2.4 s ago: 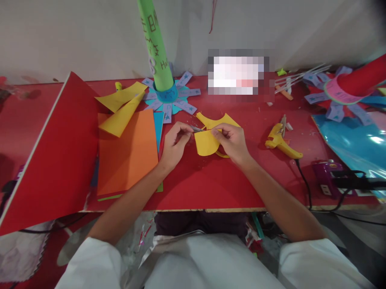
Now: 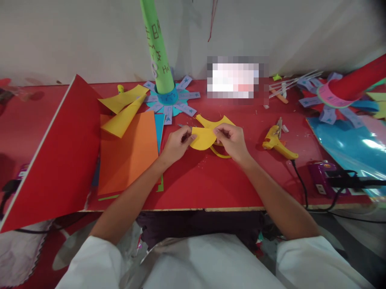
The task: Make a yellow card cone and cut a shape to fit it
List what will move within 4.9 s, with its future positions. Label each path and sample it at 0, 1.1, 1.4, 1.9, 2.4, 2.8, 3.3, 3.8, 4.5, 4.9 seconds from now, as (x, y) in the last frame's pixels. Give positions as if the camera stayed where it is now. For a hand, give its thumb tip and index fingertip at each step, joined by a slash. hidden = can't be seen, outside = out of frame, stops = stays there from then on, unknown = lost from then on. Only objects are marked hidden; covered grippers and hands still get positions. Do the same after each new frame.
rounded yellow card cutout: (203, 138) (202, 113) (206, 89) (199, 98) (198, 106) (203, 111) (202, 111) (200, 111) (196, 108) (198, 105)
scissors with yellow and red handles: (215, 150) (215, 137) (224, 132) (221, 135) (222, 131) (224, 130) (223, 130) (224, 130) (227, 129) (222, 131)
left hand: (199, 136)/(188, 140) (202, 109)/(192, 114) (208, 75)/(193, 88) (200, 76)/(184, 96) (200, 89)/(183, 104) (201, 96)/(188, 108) (202, 96)/(187, 107) (202, 94)/(189, 106) (196, 91)/(185, 103) (197, 89)/(188, 100)
right hand: (212, 129)/(216, 137) (217, 139)/(218, 134) (217, 134)/(222, 126) (221, 142)/(215, 151) (221, 141)/(216, 145) (222, 141)/(217, 146) (222, 141)/(218, 147) (221, 140)/(221, 147) (225, 138)/(220, 143) (221, 142)/(216, 147)

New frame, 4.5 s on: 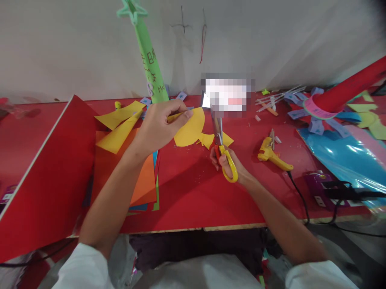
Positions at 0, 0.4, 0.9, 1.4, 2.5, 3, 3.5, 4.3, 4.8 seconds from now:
rounded yellow card cutout: (190, 128) (192, 125) (196, 127) (189, 98) (198, 108) (199, 109) (198, 109) stops
left hand: (189, 112)/(179, 123) (190, 110)/(181, 120) (198, 113)/(184, 123) (202, 108)/(188, 101) (205, 123)/(200, 124) (205, 124)/(199, 123) (206, 114)/(195, 128) (198, 119)/(188, 127) (199, 111)/(189, 118)

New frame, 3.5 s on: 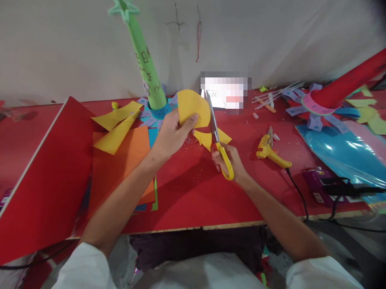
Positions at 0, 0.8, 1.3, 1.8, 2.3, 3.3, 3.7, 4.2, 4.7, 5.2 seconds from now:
rounded yellow card cutout: (194, 108) (192, 107) (191, 107) (192, 113) (192, 114) (191, 119) (193, 121) (193, 121) (190, 122) (189, 121)
left hand: (202, 113)/(191, 127) (193, 118)/(183, 126) (194, 110)/(185, 118) (194, 116)/(182, 123) (197, 116)/(182, 124) (193, 123)/(180, 128) (199, 124)/(187, 128) (199, 125)/(186, 129) (192, 124)/(181, 130) (195, 122)/(176, 128)

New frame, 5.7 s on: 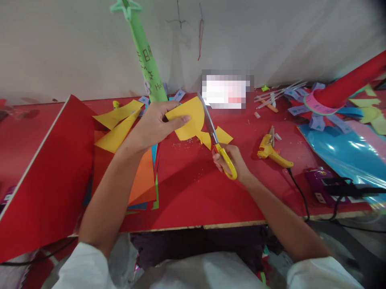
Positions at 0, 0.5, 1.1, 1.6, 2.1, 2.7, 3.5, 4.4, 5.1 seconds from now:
rounded yellow card cutout: (189, 118) (187, 103) (193, 106) (192, 106) (191, 104) (188, 84) (210, 123) (211, 133) (212, 140)
scissors with yellow and red handles: (217, 144) (219, 143) (219, 143) (219, 143) (220, 143) (197, 153) (197, 160) stops
left hand: (191, 117)/(173, 122) (200, 116)/(188, 116) (203, 117)/(194, 117) (203, 115)/(193, 116) (203, 114)/(191, 116) (191, 101)/(178, 106) (207, 136)/(207, 133) (204, 130)/(209, 121) (203, 137)/(203, 135)
right hand: (210, 152)/(218, 159) (219, 151)/(212, 156) (217, 152)/(213, 159) (215, 152)/(215, 158) (214, 151)/(218, 157) (203, 158)/(205, 153) (218, 143)/(214, 146) (217, 145)/(220, 128) (227, 132)/(228, 135)

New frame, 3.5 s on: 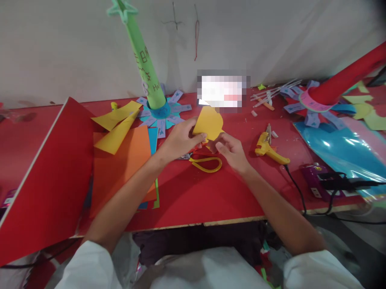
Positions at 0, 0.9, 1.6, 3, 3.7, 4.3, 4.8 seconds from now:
rounded yellow card cutout: (208, 123) (209, 133) (210, 139) (205, 132) (210, 130) stops
left hand: (205, 135)/(205, 132) (202, 130)/(207, 121) (202, 137)/(202, 134) (197, 118)/(191, 128) (194, 122)/(189, 122) (199, 126)/(198, 119) (204, 133)/(203, 126)
right hand: (217, 142)/(213, 145) (215, 144)/(218, 127) (225, 131)/(226, 134) (216, 139)/(222, 125) (231, 127)/(236, 140) (224, 132)/(221, 134) (229, 130)/(221, 133)

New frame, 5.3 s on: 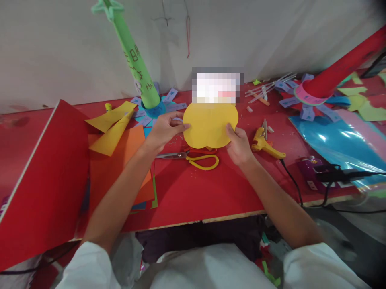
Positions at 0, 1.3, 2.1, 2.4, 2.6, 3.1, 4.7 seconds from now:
rounded yellow card cutout: (210, 125) (223, 113) (223, 113) (218, 119) (203, 130) (191, 146) (194, 154)
scissors with yellow and red handles: (192, 157) (196, 159) (192, 162) (182, 159) (155, 145) (147, 151) (147, 151)
yellow card cone: (112, 137) (112, 137) (112, 137) (112, 137) (112, 137) (115, 131) (193, 134)
left hand: (193, 125)/(188, 119) (202, 153)/(205, 148) (216, 169)/(221, 167) (202, 175)/(208, 172) (169, 162)/(176, 164) (119, 139)/(100, 124) unknown
right hand: (227, 123)/(221, 127) (238, 119)/(236, 127) (239, 118)/(236, 125) (233, 122)/(230, 127) (218, 129)/(218, 134) (206, 139)/(211, 123) (191, 150)/(193, 133)

